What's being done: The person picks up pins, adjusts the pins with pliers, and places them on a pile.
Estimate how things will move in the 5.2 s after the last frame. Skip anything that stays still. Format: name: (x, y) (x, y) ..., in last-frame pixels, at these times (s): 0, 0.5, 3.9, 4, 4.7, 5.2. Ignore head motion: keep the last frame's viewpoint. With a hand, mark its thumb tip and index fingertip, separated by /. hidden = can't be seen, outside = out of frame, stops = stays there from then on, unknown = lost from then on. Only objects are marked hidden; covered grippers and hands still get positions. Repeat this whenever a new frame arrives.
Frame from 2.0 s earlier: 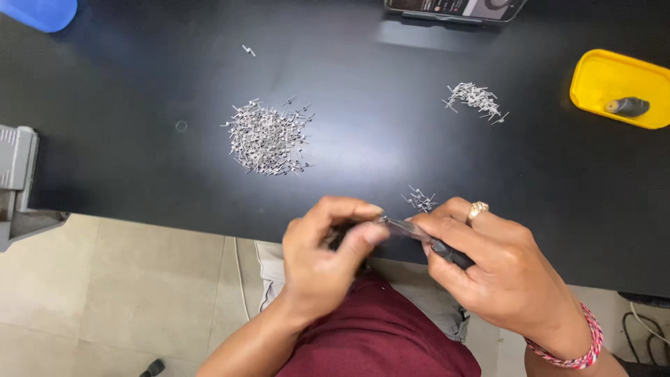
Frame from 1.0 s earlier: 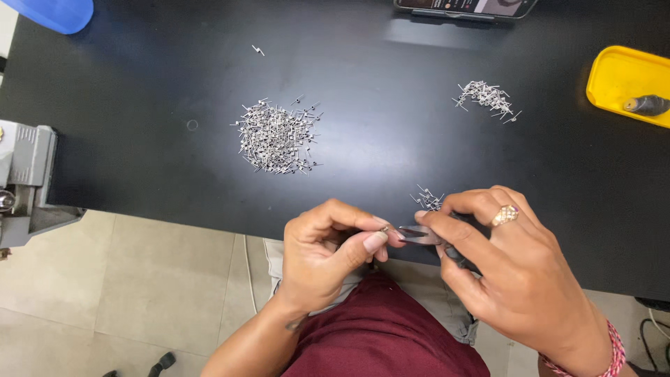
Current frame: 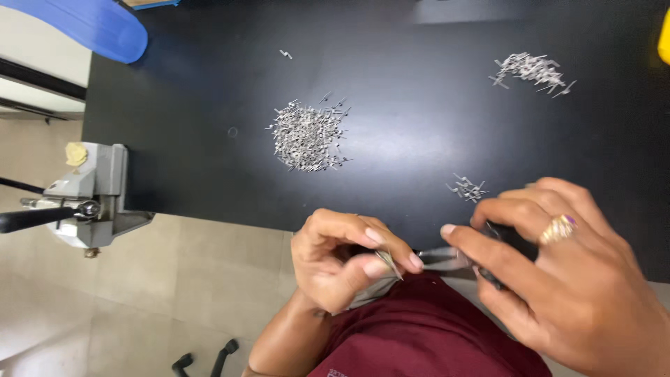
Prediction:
black-handled pliers: (471, 263) (471, 242) hidden hidden (527, 223) (540, 226)
black-handled needle tool: (372, 254) (394, 257) (318, 204) (330, 204) (395, 206) (403, 223)
small coiled metal pin: (385, 257) (412, 231) hidden hidden hidden hidden
left hand: (382, 261)/(371, 240) (396, 235)/(408, 229) (314, 185)/(320, 166) (329, 191)/(335, 177) (401, 211)/(416, 185) (427, 218)/(439, 202)
right hand: (474, 261)/(452, 232) (476, 244)/(451, 219) unknown

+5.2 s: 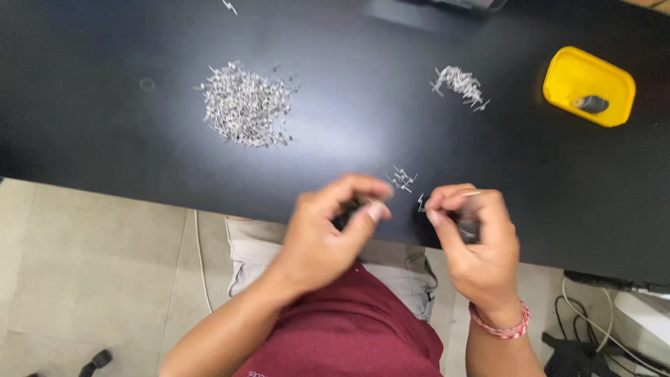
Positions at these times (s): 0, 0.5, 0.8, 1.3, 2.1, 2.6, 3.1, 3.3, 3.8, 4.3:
black-handled pliers: (465, 220) (469, 195) (467, 195) (467, 201) (414, 196) (430, 209) (417, 215) (413, 225) (419, 228) (429, 222)
black-handled needle tool: (352, 212) (382, 222) (382, 224) (383, 224) (350, 220) (350, 223) (329, 201) (341, 224) (346, 248) (335, 207)
small coiled metal pin: (421, 210) (420, 208) (422, 209) (418, 214) (374, 176) (377, 186) (378, 189) (372, 198) (373, 204) (368, 200)
left hand: (376, 208)/(388, 193) (406, 216)/(409, 210) (405, 219)/(405, 212) (405, 219)/(398, 212) (362, 183)/(368, 181) (364, 193)/(370, 190) (367, 185)/(366, 191) (361, 186)/(361, 201) (371, 223)/(353, 215) (366, 208)/(361, 172)
right hand: (435, 210)/(450, 211) (432, 205)/(454, 190) (432, 206)/(453, 191) (429, 209)/(451, 194) (420, 200)/(405, 166) (421, 219)/(408, 190) (410, 217)/(393, 189) (415, 225)/(389, 204) (419, 234)/(395, 205) (433, 227)/(412, 197)

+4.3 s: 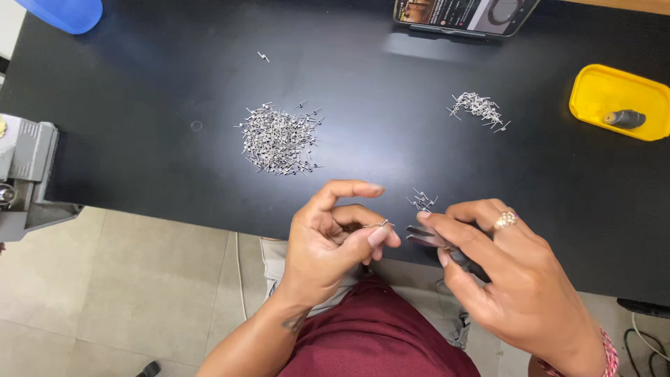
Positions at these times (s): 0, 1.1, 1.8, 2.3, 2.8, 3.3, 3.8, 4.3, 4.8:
black-handled pliers: (444, 244) (548, 233) (586, 228) (463, 242) (481, 233) (506, 251) (478, 233) (443, 255) (444, 267)
black-handled needle tool: (354, 229) (250, 186) (291, 209) (318, 210) (364, 236) (395, 261) (384, 256) (363, 280) (352, 255)
small coiled metal pin: hidden (445, 223) (445, 223) (445, 229) (445, 235) (445, 242) (428, 234) (400, 221) (402, 224)
left hand: (383, 230)/(378, 196) (284, 162)/(267, 158) (303, 197)/(311, 182) (329, 208)/(340, 191) (385, 235)/(400, 218) (432, 262)/(433, 258) (413, 255)/(411, 233) (379, 244)/(390, 239) (391, 253)/(399, 233)
right hand: (449, 248)/(426, 220) (529, 230)/(530, 209) (558, 219)/(568, 216) (453, 231)/(445, 233) (459, 227)/(460, 222) (453, 258)/(475, 250) (434, 246)/(447, 228) (441, 261)/(429, 236) (444, 273)/(428, 244)

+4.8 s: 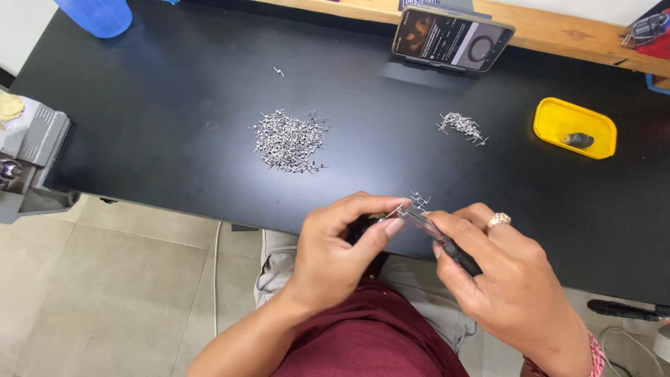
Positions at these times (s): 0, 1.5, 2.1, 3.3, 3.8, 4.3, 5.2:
black-handled pliers: (442, 239) (452, 255) (434, 271) (476, 214) (462, 222) (435, 230) (433, 251)
black-handled needle tool: (363, 226) (357, 236) (345, 249) (387, 234) (389, 237) (367, 246) (364, 250)
small coiled metal pin: (401, 212) (392, 233) (386, 254) hidden hidden hidden hidden
small coiled metal pin: hidden hidden hidden (429, 226) (421, 227) (395, 206) (392, 226)
left hand: (397, 223)/(405, 206) (389, 239)/(388, 211) (383, 255)/(382, 255) (416, 231)/(424, 224) (411, 234)/(412, 219) (384, 211)/(392, 209) (384, 216)/(385, 228)
right hand: (441, 245)/(428, 219) (450, 257)/(432, 230) (434, 266)/(411, 244) (434, 223)/(447, 211) (430, 225)/(434, 213) (434, 235)/(417, 211) (435, 252)/(412, 234)

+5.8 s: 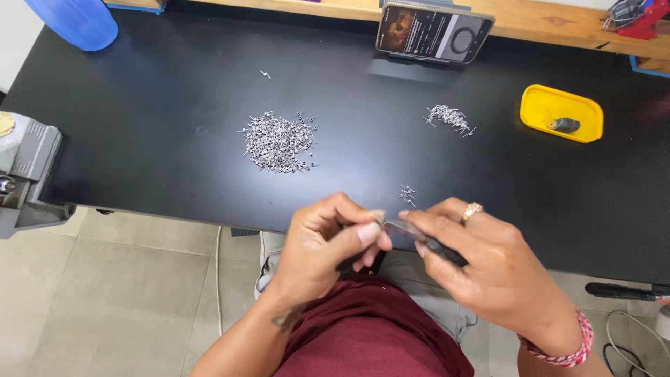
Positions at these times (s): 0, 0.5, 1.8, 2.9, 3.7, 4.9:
black-handled pliers: (427, 241) (422, 208) (430, 228) (417, 246) (424, 247) (417, 214)
black-handled needle tool: (356, 257) (253, 179) (356, 242) (349, 243) (353, 256) (355, 217)
small coiled metal pin: hidden hidden (381, 203) (375, 222) (377, 225) hidden
left hand: (374, 229)/(372, 228) (276, 171)/(259, 119) (371, 207)/(378, 207) (366, 213)/(369, 224) (370, 230)/(372, 227) (367, 223)/(374, 200)
right hand: (423, 244)/(407, 219) (428, 212)/(413, 201) (425, 228)/(410, 212) (417, 250)/(397, 231) (425, 248)/(400, 227) (419, 212)/(407, 209)

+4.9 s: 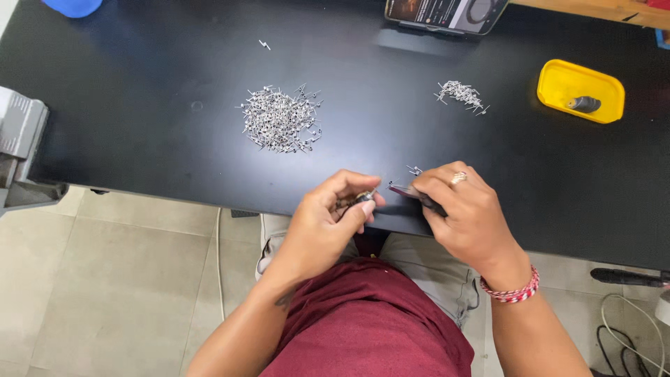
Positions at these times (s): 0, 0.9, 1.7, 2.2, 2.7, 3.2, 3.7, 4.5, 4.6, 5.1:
black-handled pliers: (423, 198) (449, 192) (431, 209) (422, 214) (426, 224) (430, 230) (423, 228) (413, 193) (398, 191) (443, 190)
black-handled needle tool: (358, 200) (373, 213) (364, 225) (344, 204) (355, 224) (360, 238) (337, 224) (262, 158) (271, 159) (357, 214)
small coiled metal pin: hidden (411, 205) (386, 185) (387, 194) (387, 202) (384, 209) (380, 213) hidden hidden hidden
left hand: (370, 207)/(378, 182) (402, 211)/(407, 206) (377, 193)/(381, 191) (380, 188)/(376, 195) (380, 212)/(381, 204) (376, 210)/(382, 208) (372, 220)/(368, 217) (296, 132)/(272, 141) (288, 146)/(292, 134) (390, 209)/(397, 201)
right hand: (425, 195)/(413, 193) (416, 204)/(422, 191) (432, 210)/(417, 190) (424, 216)/(411, 198) (433, 224)/(413, 208) (432, 234)/(411, 214) (426, 228)/(406, 205) (419, 193)/(402, 189) (396, 188)/(387, 186) (405, 200)/(417, 193)

